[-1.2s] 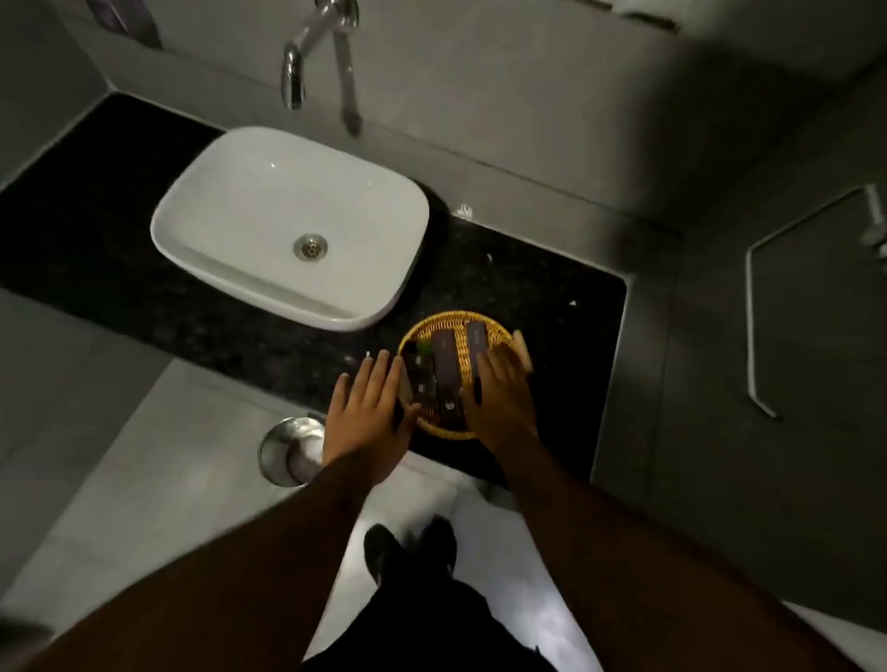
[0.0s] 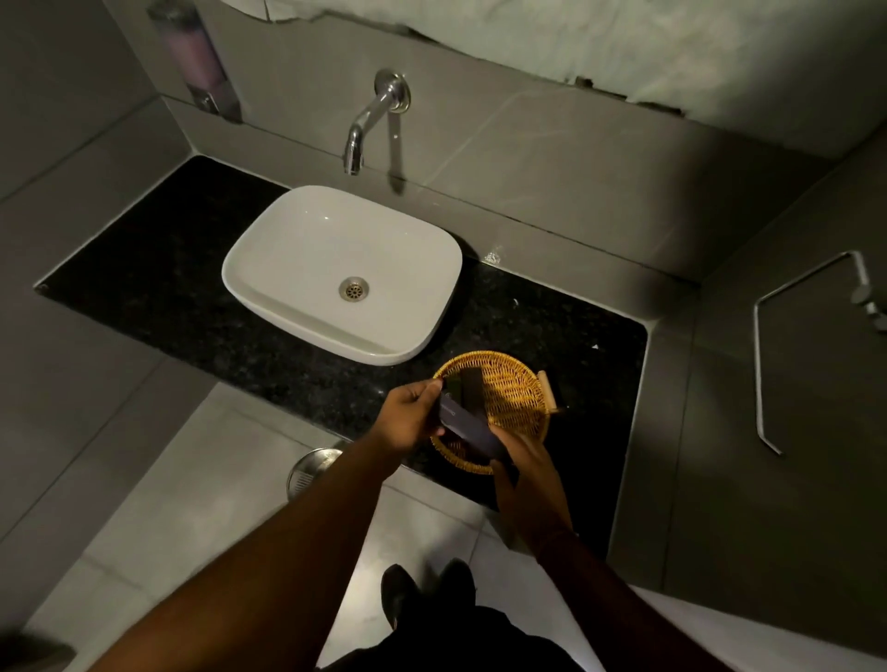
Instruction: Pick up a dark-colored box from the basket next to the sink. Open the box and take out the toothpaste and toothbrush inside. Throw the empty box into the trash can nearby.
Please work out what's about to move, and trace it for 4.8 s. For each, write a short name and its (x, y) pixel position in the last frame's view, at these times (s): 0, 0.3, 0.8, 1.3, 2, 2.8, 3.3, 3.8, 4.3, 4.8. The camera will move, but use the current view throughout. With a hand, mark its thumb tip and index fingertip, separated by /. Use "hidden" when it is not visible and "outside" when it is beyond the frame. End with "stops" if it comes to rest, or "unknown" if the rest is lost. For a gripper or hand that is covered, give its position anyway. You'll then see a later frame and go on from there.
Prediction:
dark slim cardboard box: (474, 431) (468, 425) (454, 390) (447, 397) (442, 426) (432, 404) (410, 469) (265, 552) (329, 485) (329, 485)
white toothbrush: hidden hidden hidden hidden hidden hidden hidden (445, 453) (470, 487) (455, 471)
small blue and white toothpaste tube: hidden hidden hidden hidden hidden hidden (485, 423) (481, 443) (502, 480) (492, 463)
left hand: (435, 387)/(450, 398) (416, 376)/(432, 383) (409, 355)/(444, 369) (462, 385)/(469, 396) (410, 447)/(439, 412) (412, 406)/(414, 387) (391, 508)/(403, 486) (290, 575)/(264, 566) (299, 517)/(274, 508) (409, 435)/(424, 447)
right hand: (495, 465)/(493, 430) (485, 462)/(487, 425) (453, 438)/(466, 402) (486, 354)/(468, 367) (473, 419)/(463, 431) (494, 418)/(477, 436) (480, 395)/(485, 410) (473, 421)/(480, 428) (499, 455)/(498, 468) (484, 429)/(491, 455)

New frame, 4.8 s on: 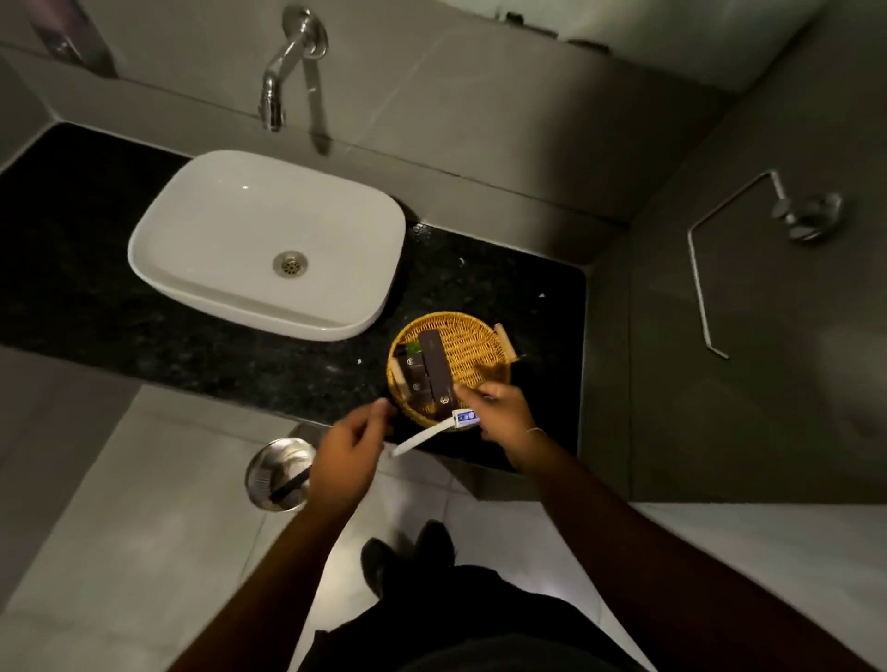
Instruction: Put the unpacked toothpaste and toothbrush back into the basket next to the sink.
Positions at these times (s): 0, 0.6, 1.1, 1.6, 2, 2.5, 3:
white toothbrush: (432, 431) (414, 373) (445, 381) (463, 374) stops
small blue and white toothpaste tube: (467, 417) (492, 379) (488, 372) (495, 367) (480, 369) stops
left hand: (384, 402)/(399, 413) (400, 404)/(408, 411) (444, 395)/(443, 402) (460, 387)/(462, 405) (468, 381)/(466, 395) (470, 375)/(465, 393) (472, 376)/(462, 384)
right hand: (456, 386)/(465, 410) (498, 356)/(487, 357) (487, 368)/(484, 365) (502, 361)/(495, 378) (482, 371)/(489, 390) (485, 379)/(492, 388) (484, 373)/(495, 385)

